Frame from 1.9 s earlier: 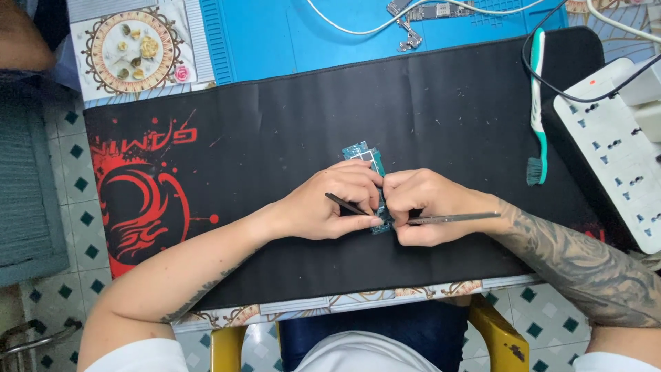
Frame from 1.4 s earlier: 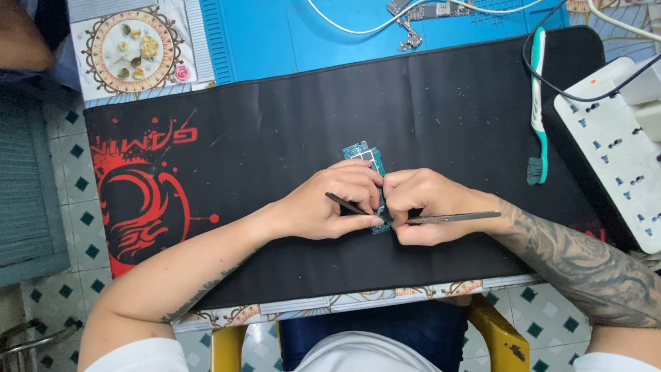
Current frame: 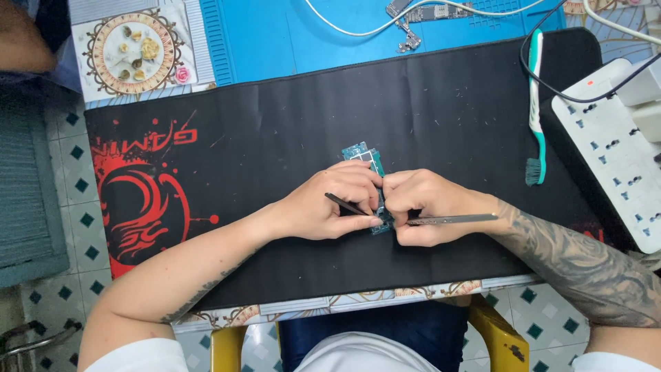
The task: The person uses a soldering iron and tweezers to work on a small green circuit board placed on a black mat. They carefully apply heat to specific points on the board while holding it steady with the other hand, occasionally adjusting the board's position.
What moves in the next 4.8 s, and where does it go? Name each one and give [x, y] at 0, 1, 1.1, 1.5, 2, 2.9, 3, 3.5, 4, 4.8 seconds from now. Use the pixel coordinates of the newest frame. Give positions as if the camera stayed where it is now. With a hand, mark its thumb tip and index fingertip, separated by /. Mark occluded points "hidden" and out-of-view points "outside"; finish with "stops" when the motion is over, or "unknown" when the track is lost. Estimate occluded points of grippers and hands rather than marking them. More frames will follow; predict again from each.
slim silver metal tool: [445, 219] [446, 221] [444, 218] [445, 222] [444, 217] [443, 216] [444, 220] [445, 222] [445, 220] [446, 204]

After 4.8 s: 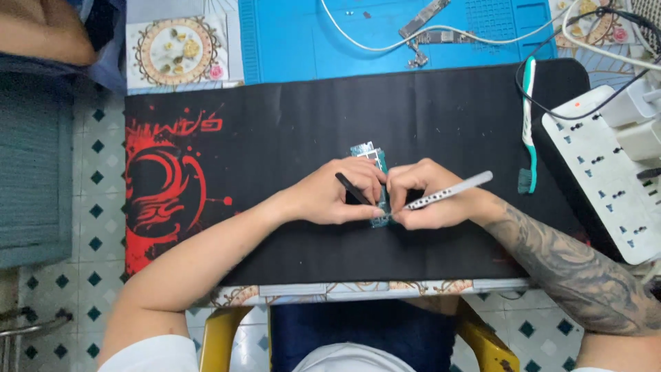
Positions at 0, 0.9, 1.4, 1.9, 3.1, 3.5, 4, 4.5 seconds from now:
black tweezers: [354, 190] [340, 183] [331, 190] [334, 202] stops
slim silver metal tool: [442, 194] [439, 198] [436, 197] [426, 217] [424, 221] stops
left hand: [384, 213]/[372, 211] [372, 197]/[360, 199] [363, 204]/[352, 206] [362, 213]/[348, 215] stops
right hand: [394, 215]/[401, 219] [389, 217]/[397, 214] [385, 212]/[398, 209] [372, 218]/[388, 223] stops

